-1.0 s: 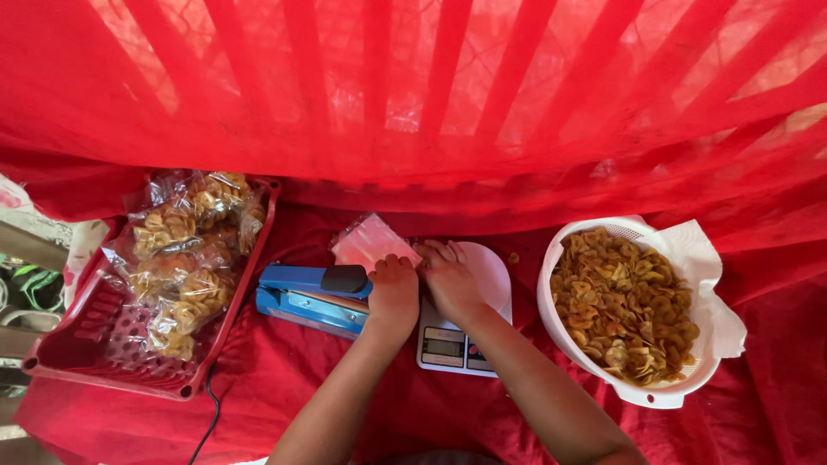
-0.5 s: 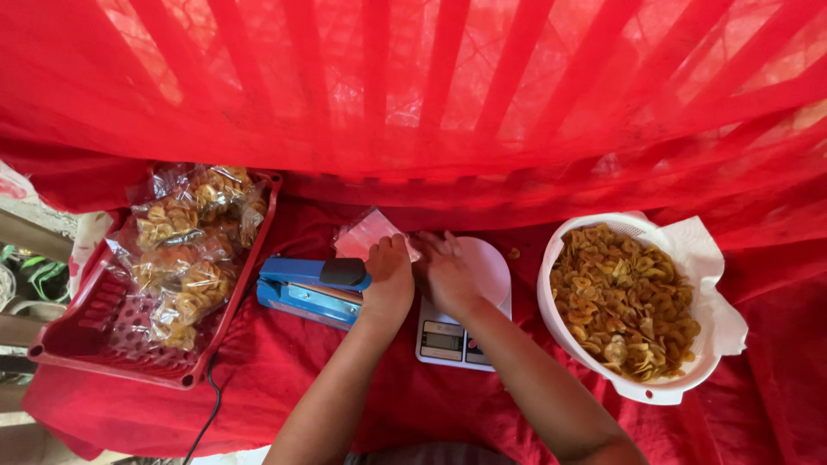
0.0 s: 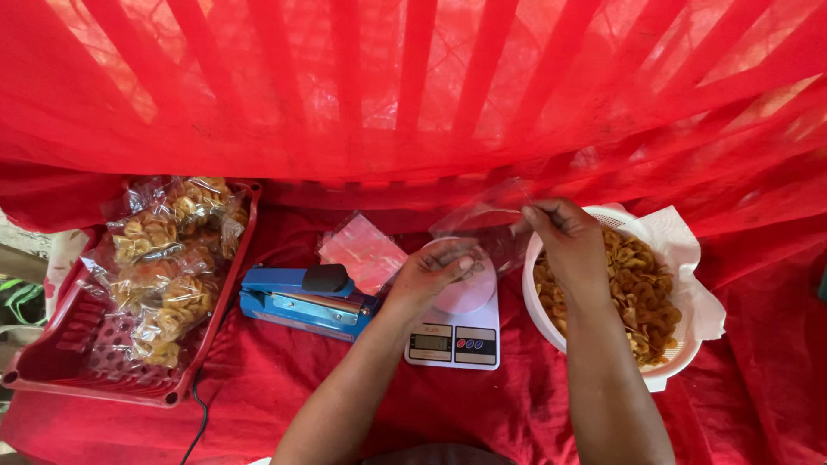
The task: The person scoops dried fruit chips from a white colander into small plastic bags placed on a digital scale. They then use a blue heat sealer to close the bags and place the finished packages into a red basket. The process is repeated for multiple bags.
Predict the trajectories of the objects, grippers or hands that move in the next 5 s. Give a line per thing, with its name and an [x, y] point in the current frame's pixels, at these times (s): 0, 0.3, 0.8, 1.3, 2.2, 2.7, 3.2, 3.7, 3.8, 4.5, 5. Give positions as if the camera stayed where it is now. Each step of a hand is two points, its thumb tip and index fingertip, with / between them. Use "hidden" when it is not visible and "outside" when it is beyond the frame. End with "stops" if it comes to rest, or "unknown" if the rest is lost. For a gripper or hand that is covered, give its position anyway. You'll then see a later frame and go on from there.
small clear plastic bag: [483, 230] [481, 247] [478, 268] [517, 266] [523, 267] [522, 256] [527, 263] [519, 257] [521, 257] [523, 261] [526, 266]
left hand: [466, 262]/[474, 245] [469, 258]/[466, 268] [468, 263]/[462, 258] [511, 268]/[524, 256] [530, 256]/[535, 244] [517, 247]/[527, 225] [528, 248]/[534, 230] [509, 249]/[519, 229] [513, 252]/[525, 235] [515, 255]/[525, 237] [537, 262]/[530, 254]
right hand: [529, 211]/[527, 208] [530, 240]/[559, 220] [498, 265]/[509, 250] [616, 262]/[605, 240] [561, 247]/[562, 235] [616, 265]/[615, 257] [536, 248]/[538, 235] [603, 316]/[604, 303] [608, 308]/[606, 295] [635, 295]/[629, 276] [547, 255]/[552, 238]

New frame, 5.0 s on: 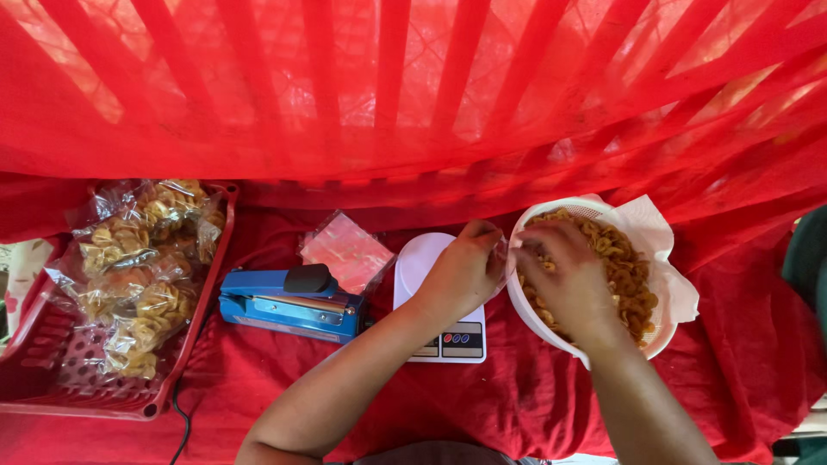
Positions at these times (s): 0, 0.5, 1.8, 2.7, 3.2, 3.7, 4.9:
small clear plastic bag: [498, 264] [491, 250] [484, 250] [506, 282] [513, 287] [523, 293] [492, 247]
left hand: [508, 259]/[501, 252] [484, 249]/[490, 226] [480, 251]/[484, 226] [509, 285]/[511, 275] [528, 267]/[530, 263] [540, 268]/[537, 270] [487, 249]/[496, 233]
right hand: [517, 252]/[520, 235] [588, 295]/[593, 284] [584, 295]/[578, 277] [562, 272]/[563, 251] [541, 277]/[538, 248] [584, 267]/[581, 244] [506, 254]/[498, 241]

